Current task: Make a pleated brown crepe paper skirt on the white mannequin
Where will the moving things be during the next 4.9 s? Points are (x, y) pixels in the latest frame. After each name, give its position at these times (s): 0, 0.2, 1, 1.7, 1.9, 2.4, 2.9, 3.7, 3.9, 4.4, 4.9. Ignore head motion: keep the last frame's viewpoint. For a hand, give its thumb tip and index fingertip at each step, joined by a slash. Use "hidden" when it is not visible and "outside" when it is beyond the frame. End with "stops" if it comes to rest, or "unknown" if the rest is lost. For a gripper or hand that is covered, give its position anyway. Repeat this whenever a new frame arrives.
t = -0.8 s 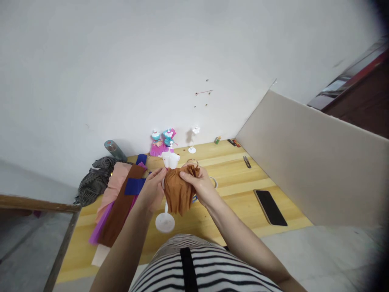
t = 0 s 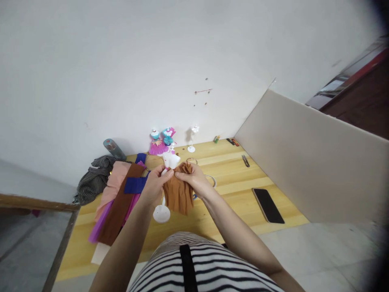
small white mannequin with round base: (171, 163) (171, 163) (172, 164) (178, 164) (180, 163) (179, 162) (181, 159) (177, 161) (177, 163) stops
left hand: (176, 170)/(175, 168) (176, 170)/(176, 166) (175, 171)/(177, 164) (170, 167)/(181, 164) (173, 174)/(176, 172) (175, 186)/(171, 185) (177, 193)/(176, 191) (174, 174)/(176, 168) (170, 172)/(175, 172) (174, 172)/(171, 178) (175, 173)/(174, 174)
right hand: (174, 174)/(178, 172) (174, 174)/(180, 172) (175, 172)/(180, 171) (179, 174)/(178, 168) (181, 172)/(179, 166) (180, 170)/(180, 166) (182, 168)/(182, 163) (178, 172)/(178, 167) stops

